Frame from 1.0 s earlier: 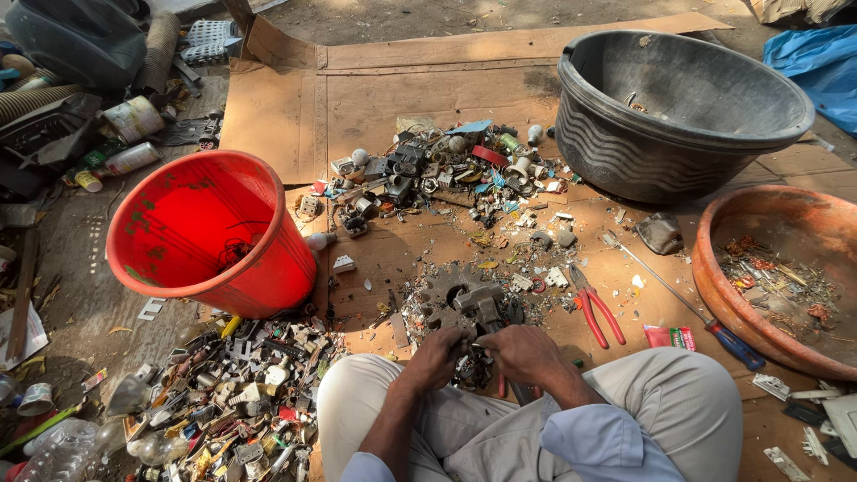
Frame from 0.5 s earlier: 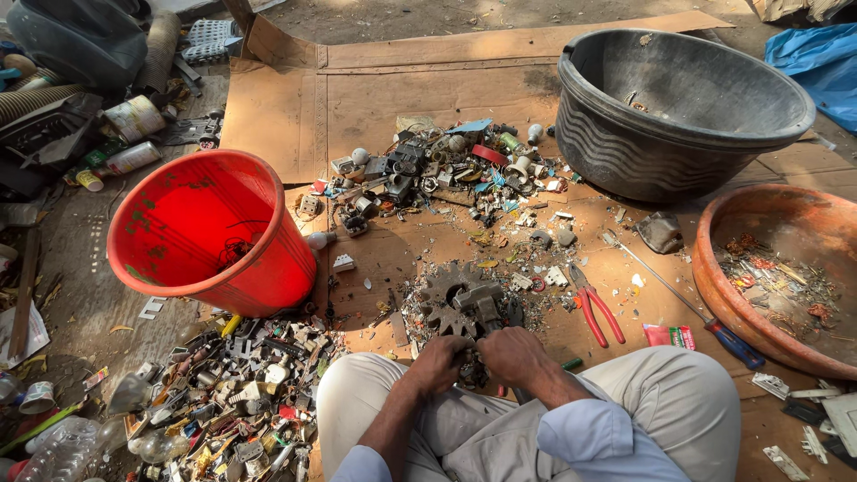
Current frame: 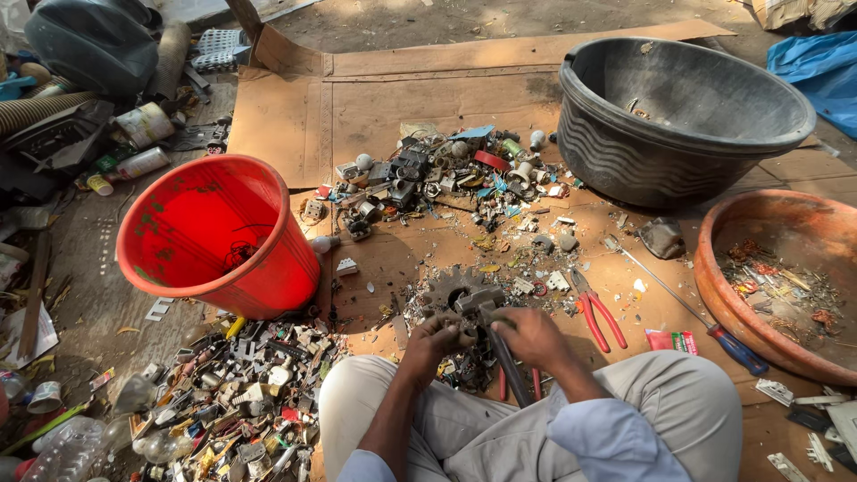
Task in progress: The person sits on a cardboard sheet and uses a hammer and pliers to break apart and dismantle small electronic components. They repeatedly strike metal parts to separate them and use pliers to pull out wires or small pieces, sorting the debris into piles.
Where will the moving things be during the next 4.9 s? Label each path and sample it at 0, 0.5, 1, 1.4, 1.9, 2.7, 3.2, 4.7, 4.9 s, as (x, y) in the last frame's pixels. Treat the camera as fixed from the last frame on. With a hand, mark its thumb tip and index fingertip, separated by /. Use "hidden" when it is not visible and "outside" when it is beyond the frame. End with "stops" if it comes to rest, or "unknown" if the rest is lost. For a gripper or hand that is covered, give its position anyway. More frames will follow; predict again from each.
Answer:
dark cutting pliers with worn red handles: (532, 364) (532, 364) (532, 364) (532, 364) (532, 364) (475, 337) (471, 337) (480, 343) (480, 343)
left hand: (453, 326)/(460, 319) (433, 320)/(440, 311) (442, 321)/(445, 319) (436, 319)/(441, 314) (447, 322)/(447, 314) (449, 325)/(452, 310) (452, 327)/(453, 313) (458, 334)/(458, 317) (458, 335)/(461, 321)
right hand: (494, 323)/(492, 313) (453, 339)/(460, 323) (451, 337)/(453, 328) (454, 336)/(451, 327) (454, 332)/(454, 327) (473, 341)/(465, 326) (470, 342)/(460, 326) (477, 347)/(476, 335) (475, 348)/(474, 337)

